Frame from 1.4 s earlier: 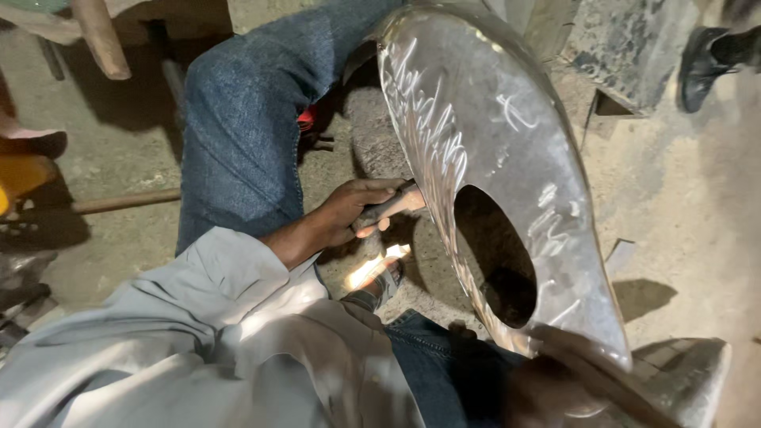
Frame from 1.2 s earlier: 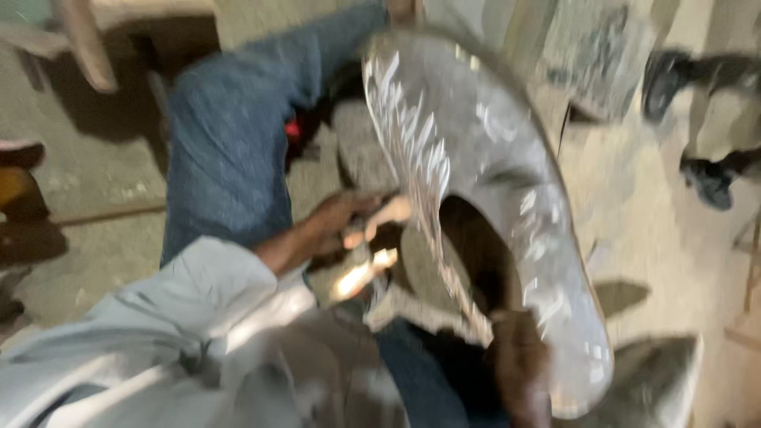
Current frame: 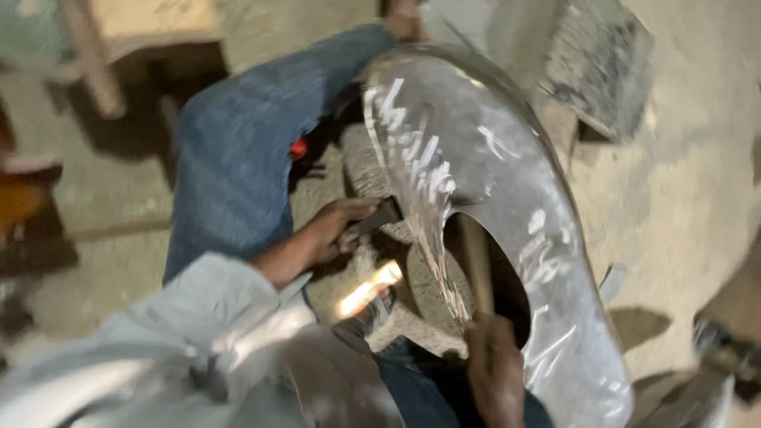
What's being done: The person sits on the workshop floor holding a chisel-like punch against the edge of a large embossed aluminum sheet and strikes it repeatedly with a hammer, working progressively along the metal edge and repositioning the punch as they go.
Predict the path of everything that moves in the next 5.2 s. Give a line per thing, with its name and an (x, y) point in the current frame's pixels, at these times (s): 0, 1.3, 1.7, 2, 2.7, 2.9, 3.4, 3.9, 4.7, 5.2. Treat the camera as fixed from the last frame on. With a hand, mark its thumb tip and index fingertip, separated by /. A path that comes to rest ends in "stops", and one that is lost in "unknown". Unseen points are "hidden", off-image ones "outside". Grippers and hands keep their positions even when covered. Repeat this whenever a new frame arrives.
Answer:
wooden-handled hammer: (478, 271) (554, 379) (570, 333) (631, 310) (480, 246) (459, 240) (444, 206) (461, 214) (304, 308) (357, 318)
chisel-like steel punch: (373, 219) (353, 214) (363, 204) (368, 199) (356, 196) (353, 186) (344, 177) (344, 189) (360, 260) (358, 255)
left hand: (371, 209)/(381, 205) (358, 200)/(372, 185) (358, 196)/(375, 178) (363, 191)/(377, 174) (355, 183)/(367, 165) (344, 175)/(362, 159) (335, 165)/(353, 145) (342, 176)/(364, 154) (373, 249)/(370, 253) (364, 274)/(361, 249)
right hand: (475, 332)/(478, 327) (470, 326)/(476, 321) (466, 299)/(469, 299) (481, 299)/(485, 294) (479, 288)/(481, 291) (455, 273)/(467, 267) (457, 260)/(464, 267) (452, 271)/(469, 260) (341, 360)/(345, 333) (376, 341)/(394, 332)

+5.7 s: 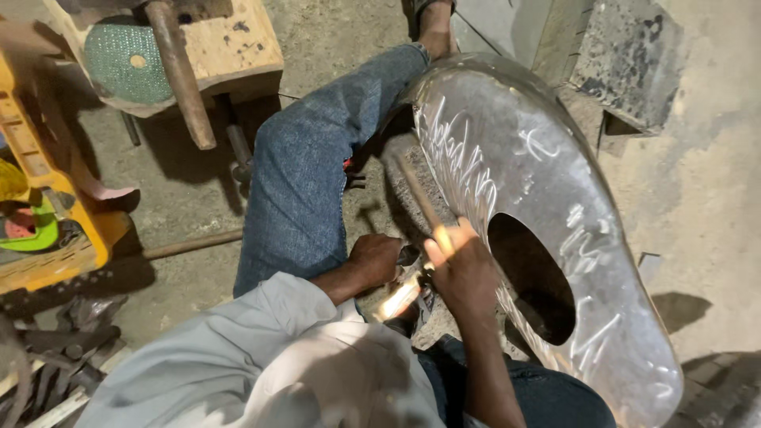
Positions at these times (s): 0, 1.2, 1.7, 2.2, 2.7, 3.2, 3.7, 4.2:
wooden-handled hammer: (424, 208) hidden (449, 349) (513, 315) outside outside (481, 292) (539, 283)
chisel-like steel punch: (407, 256) (400, 270) (417, 257) (428, 251) (432, 256) (427, 249) (422, 244) (415, 244)
left hand: (394, 273)/(392, 258) (411, 277)/(408, 274) (420, 242)/(431, 238) (426, 242)/(441, 234) (432, 238)/(447, 235) (426, 233)/(435, 230) (418, 229)/(427, 229) (416, 228)/(424, 229)
right hand: (430, 245)/(449, 243) outside/(419, 422) (470, 383)/(456, 361) (518, 362)/(511, 358) (634, 368)/(626, 349) (602, 375)/(587, 375) (514, 352)/(513, 350) (521, 338)/(523, 338)

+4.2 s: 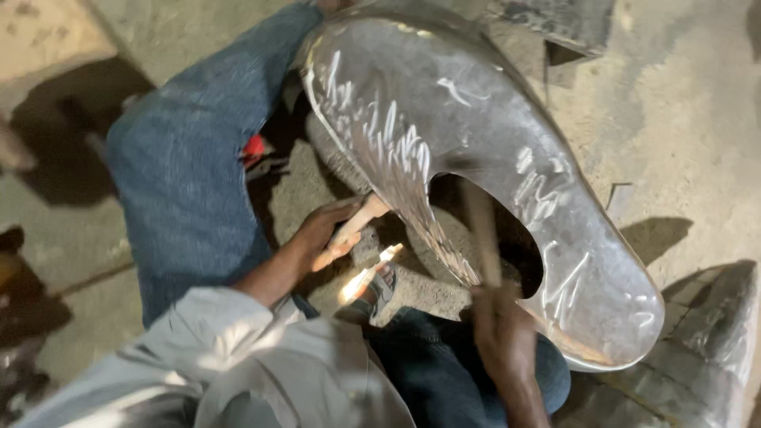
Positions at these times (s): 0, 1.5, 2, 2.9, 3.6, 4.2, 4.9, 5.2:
wooden-handled hammer: (485, 238) (466, 275) (462, 268) (487, 258) (448, 262) (490, 300) (459, 243) (454, 242)
chisel-like steel punch: (356, 221) (370, 232) (372, 236) (367, 236) (378, 225) (372, 232) (360, 224) (371, 214)
left hand: (352, 204)/(364, 204) (368, 215)/(391, 201) (368, 219)/(387, 211) (358, 223)/(372, 215) (368, 215)/(386, 206) (373, 210)/(388, 213) (361, 208)/(377, 203) (367, 202)/(383, 204)
right hand: (473, 299)/(477, 298) (488, 318)/(482, 315) (474, 327)/(485, 321) (481, 330)/(483, 340) (471, 315)/(473, 320) (477, 337)/(486, 336) (466, 310)/(477, 307) (466, 301)/(480, 292)

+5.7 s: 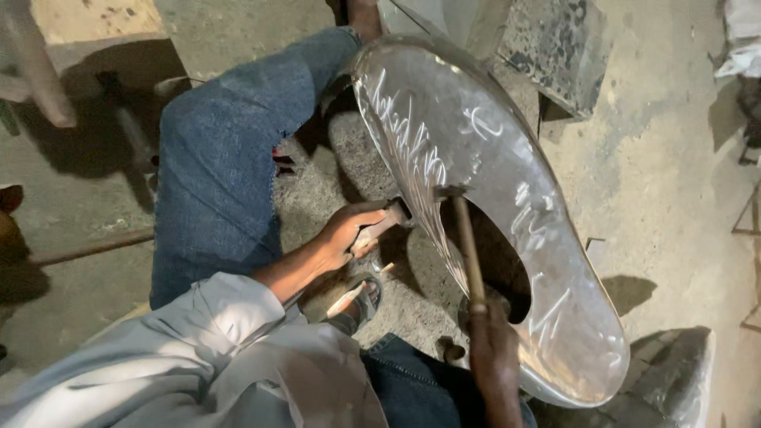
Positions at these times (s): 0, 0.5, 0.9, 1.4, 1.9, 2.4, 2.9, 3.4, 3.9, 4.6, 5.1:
wooden-handled hammer: (468, 252) (521, 280) (603, 267) (620, 323) (437, 219) (447, 252) (564, 379) (468, 291) (480, 269) (515, 293) (472, 239)
chisel-like steel punch: (379, 227) (367, 221) (365, 214) (373, 198) (366, 188) (365, 205) (349, 243) (378, 212) (405, 165) (351, 166) (334, 249)
left hand: (381, 210)/(391, 218) (371, 205)/(381, 201) (370, 198)/(379, 185) (375, 187)/(385, 172) (364, 176)/(374, 160) (361, 199)/(370, 185) (364, 247)/(365, 245) (398, 185)/(396, 194) (434, 156)/(426, 160) (370, 179)/(360, 169) (351, 254)/(341, 261)
right hand: (474, 312)/(470, 322) (491, 323)/(479, 317) (524, 330)/(506, 308) (509, 312)/(493, 304) (477, 281)/(469, 283) (455, 310)/(460, 312) (535, 404)/(545, 403) (476, 329)/(486, 318) (476, 316)/(484, 310) (493, 328)/(492, 321) (468, 279)/(474, 273)

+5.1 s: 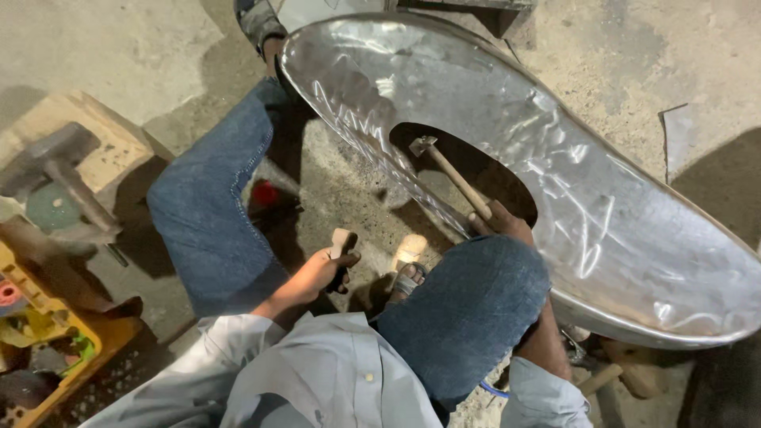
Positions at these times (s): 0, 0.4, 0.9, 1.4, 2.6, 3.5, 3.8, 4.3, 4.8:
wooden-handled hammer: (458, 182) (461, 191) (590, 190) (472, 240) (602, 252) (615, 247) (473, 209) (581, 247) (574, 248)
chisel-like steel punch: (340, 256) (342, 266) (363, 232) (375, 242) (390, 215) (390, 212) (390, 213) (388, 212) (392, 201)
left hand: (357, 253)/(353, 263) (360, 266)/(349, 277) (378, 241)/(377, 234) (391, 245)/(396, 249) (401, 234)/(401, 234) (395, 234)/(392, 239) (399, 232)/(398, 226) (395, 230)/(396, 235) (400, 223)/(400, 222)
right hand: (474, 221)/(484, 213) (472, 226)/(475, 227) (575, 237)/(581, 241) (465, 290)/(470, 292) (541, 268)/(517, 245) (508, 261)/(502, 269) (475, 271)/(479, 273) (472, 267)/(474, 273) (479, 253)/(480, 245)

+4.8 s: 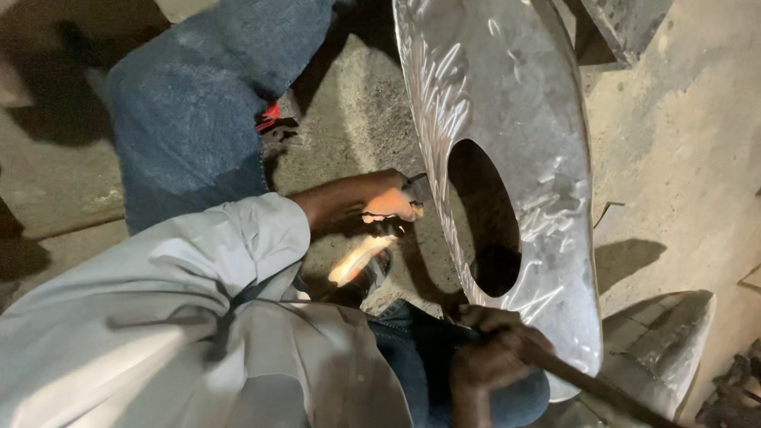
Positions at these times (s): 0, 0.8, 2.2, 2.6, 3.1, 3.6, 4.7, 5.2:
wooden-handled hammer: (589, 384) (598, 384) (497, 224) (532, 226) outside (489, 262) (530, 383) (444, 234)
chisel-like steel punch: (413, 190) (409, 176) (406, 169) (416, 179) (408, 189) (417, 195) (400, 184) (381, 171)
left hand: (412, 222)/(406, 213) (409, 204)/(402, 198) (401, 197)/(391, 192) (412, 209)/(396, 199) (407, 222)/(388, 217) (414, 218)/(402, 214) (397, 208)/(391, 203) (387, 191)/(383, 181)
right hand: (496, 325)/(495, 312) (498, 305)/(505, 300) (477, 279)/(475, 276) (489, 280)/(488, 280) (514, 335)/(513, 325) (470, 306)/(469, 302) (463, 318)/(466, 312) (436, 287)/(455, 281)

